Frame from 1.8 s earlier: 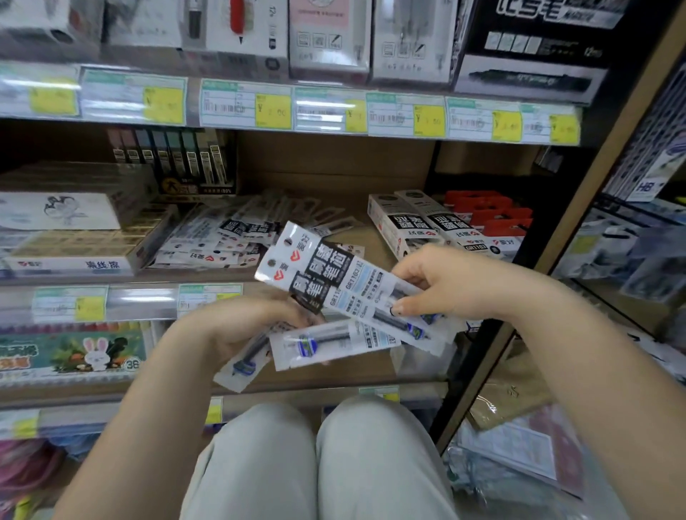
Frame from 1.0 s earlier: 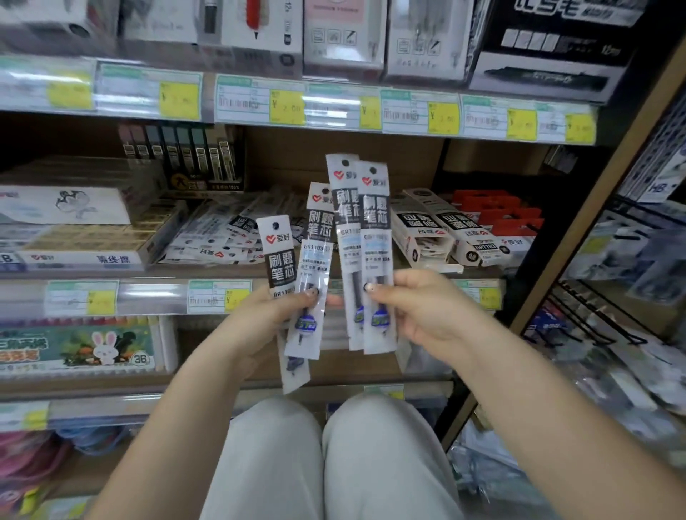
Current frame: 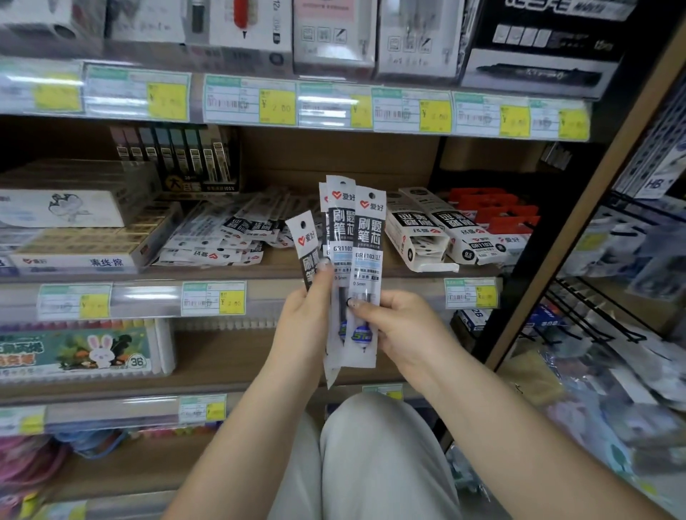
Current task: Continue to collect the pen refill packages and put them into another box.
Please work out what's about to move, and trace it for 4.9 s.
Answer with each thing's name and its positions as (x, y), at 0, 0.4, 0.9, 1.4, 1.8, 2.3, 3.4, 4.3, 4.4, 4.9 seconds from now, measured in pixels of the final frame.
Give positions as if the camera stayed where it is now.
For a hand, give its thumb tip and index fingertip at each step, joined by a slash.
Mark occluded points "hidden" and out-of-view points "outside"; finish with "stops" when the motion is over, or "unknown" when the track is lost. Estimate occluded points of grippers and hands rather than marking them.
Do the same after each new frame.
bunch of pen refill packages: (348, 273) (349, 279) (412, 242) (412, 246) (415, 248) (411, 250) (361, 288) (380, 282) (377, 284) (364, 285)
left hand: (328, 256)/(361, 274) (333, 232)/(361, 263) (339, 250)/(358, 236) (336, 251)/(349, 248) (318, 251)/(334, 242) (325, 231)/(334, 229) (336, 229)/(371, 238) (357, 261)/(385, 260) (346, 260)/(369, 261) (330, 255)/(344, 256)
right hand: (347, 302)/(338, 299) (343, 309)/(334, 306) (404, 264)/(396, 261) (406, 267)/(398, 264) (409, 268)/(399, 266) (406, 270)/(397, 266) (357, 321)/(347, 318) (373, 303)/(360, 295) (373, 303)/(359, 297) (362, 311)/(352, 305)

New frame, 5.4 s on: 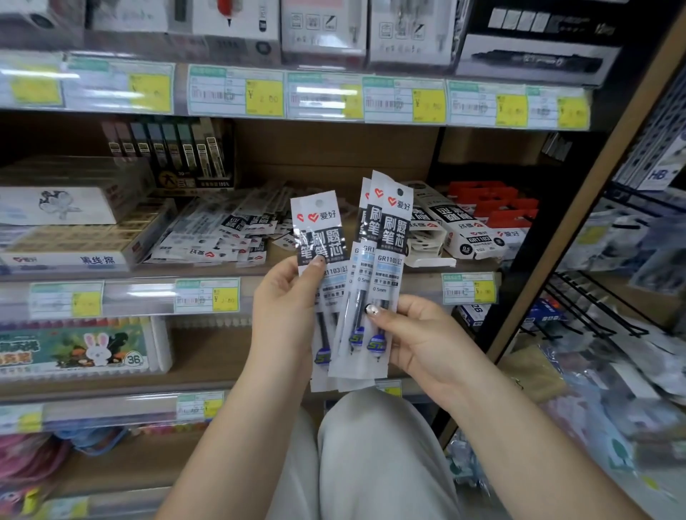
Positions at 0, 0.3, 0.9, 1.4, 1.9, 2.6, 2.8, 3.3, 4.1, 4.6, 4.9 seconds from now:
bunch of pen refill packages: (356, 284) (347, 291) (352, 290) (362, 282) (381, 279) (387, 286) (401, 296) (514, 247) (549, 237) (546, 222) hidden
white and black refill box: (422, 234) (422, 234) (422, 234) (422, 234) (422, 234) (422, 234) (422, 234) (422, 234) (438, 215) (420, 333) hidden
left hand: (323, 258)/(336, 255) (315, 251)/(332, 259) (342, 263)/(341, 254) (376, 266)/(371, 253) (400, 268)/(399, 255) (420, 271)/(416, 270) (433, 299)/(434, 290) (434, 235)/(430, 256) (416, 196)/(396, 234) (403, 317)/(385, 353) unknown
right hand: (362, 310)/(352, 302) (363, 319)/(351, 313) (362, 315)/(349, 303) (364, 308)/(357, 302) (369, 315)/(375, 302) (378, 334)/(379, 295) (407, 307)/(383, 274) (486, 209)/(477, 229) (524, 198)/(516, 223) (522, 180)/(509, 208) unknown

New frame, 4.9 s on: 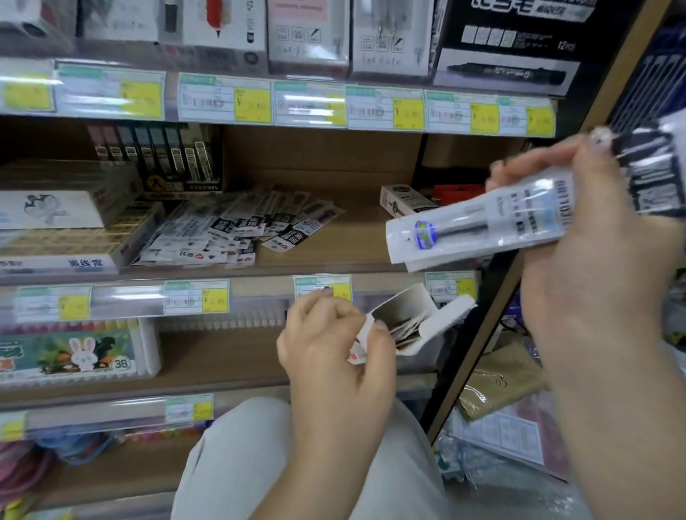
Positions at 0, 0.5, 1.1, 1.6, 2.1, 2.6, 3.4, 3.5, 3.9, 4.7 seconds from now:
white and black refill box: hidden hidden hidden hidden hidden (391, 330) (372, 328) (372, 317) (374, 236) (398, 221)

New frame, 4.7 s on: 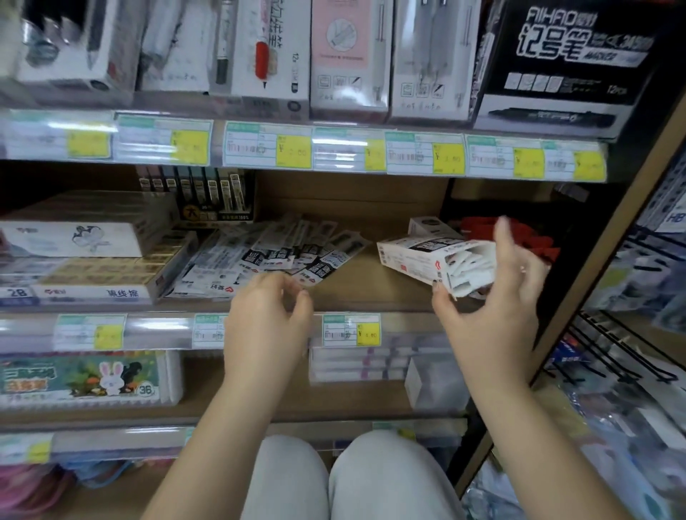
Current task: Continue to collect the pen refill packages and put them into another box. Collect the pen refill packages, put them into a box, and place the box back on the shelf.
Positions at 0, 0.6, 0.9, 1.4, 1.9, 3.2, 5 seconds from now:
white and black refill box: (434, 263) (406, 256) (406, 251) (410, 254) stops
bunch of pen refill packages: hidden hidden hidden (297, 231) (301, 214) (397, 349) (349, 334)
left hand: (300, 286)/(302, 290) (321, 243)/(288, 231) (294, 255)/(287, 231) (281, 236)/(284, 232) (275, 232)/(279, 231) (372, 364)/(392, 352) (349, 355)/(367, 357)
right hand: (438, 282)/(502, 218) (388, 288)/(423, 256) (395, 262)/(428, 230) (409, 253)/(425, 224) (414, 259)/(426, 227) (397, 325)/(386, 320) (393, 341)/(373, 322)

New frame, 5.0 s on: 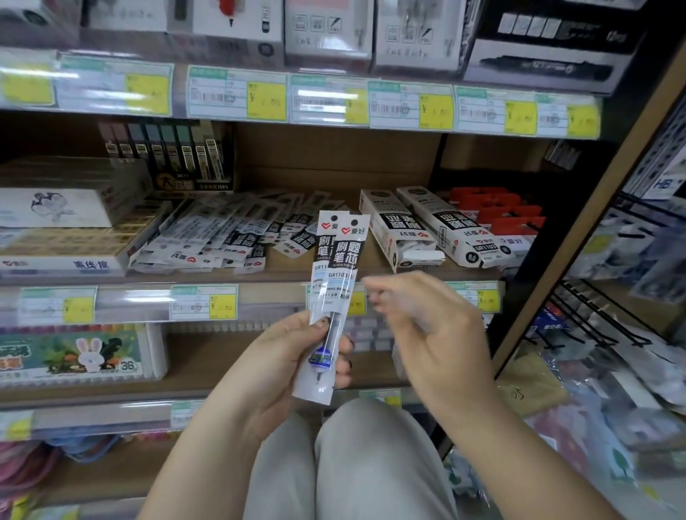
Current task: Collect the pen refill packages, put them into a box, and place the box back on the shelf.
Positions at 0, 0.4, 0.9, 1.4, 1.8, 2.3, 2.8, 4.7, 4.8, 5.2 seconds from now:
bunch of pen refill packages: (332, 302) (370, 296) (362, 313) (361, 310) (382, 276) (433, 254) (440, 251) (404, 312) (399, 310) (390, 305)
left hand: (333, 324)/(350, 325) (344, 316)/(362, 317) (332, 323)/(354, 327) (367, 351)/(382, 340) (377, 335)/(384, 306) (307, 228)/(309, 231) (310, 235)/(305, 233) unknown
right hand: (376, 307)/(356, 287) (452, 226)/(378, 262) (399, 300)/(339, 279) (382, 308)/(332, 253) (351, 274)/(335, 268) (403, 249)/(382, 240) (414, 243)/(394, 233) (374, 329)/(365, 343) (364, 324)/(352, 333) (371, 314)/(337, 315)

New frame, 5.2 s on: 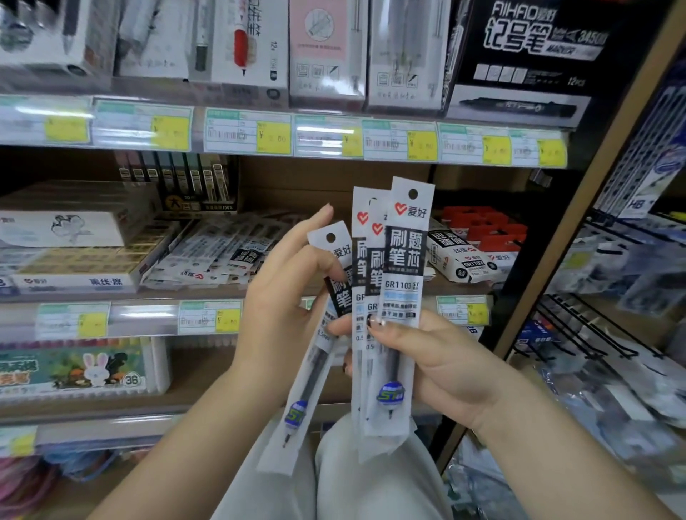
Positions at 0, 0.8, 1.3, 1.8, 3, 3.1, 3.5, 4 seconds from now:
white and black refill box: (390, 238) (390, 238) (390, 238) (390, 238) (390, 238) (390, 238) (403, 244) (435, 249)
bunch of pen refill packages: (384, 316) (407, 286) (426, 286) (412, 302) (497, 249) (517, 241) (529, 252) (527, 261)
left hand: (335, 277)/(338, 271) (375, 312)/(385, 306) (355, 324)/(379, 340) (375, 313)/(403, 313) (378, 252)/(383, 278) (391, 239)/(376, 263) (402, 251)/(376, 264) (377, 224)/(368, 250)
right hand: (367, 324)/(336, 326) (386, 284)/(363, 283) (421, 264)/(382, 253) (389, 294)/(360, 284) (456, 254)/(446, 242) (473, 243)/(465, 233) (489, 252)/(484, 236) (490, 256)/(481, 240)

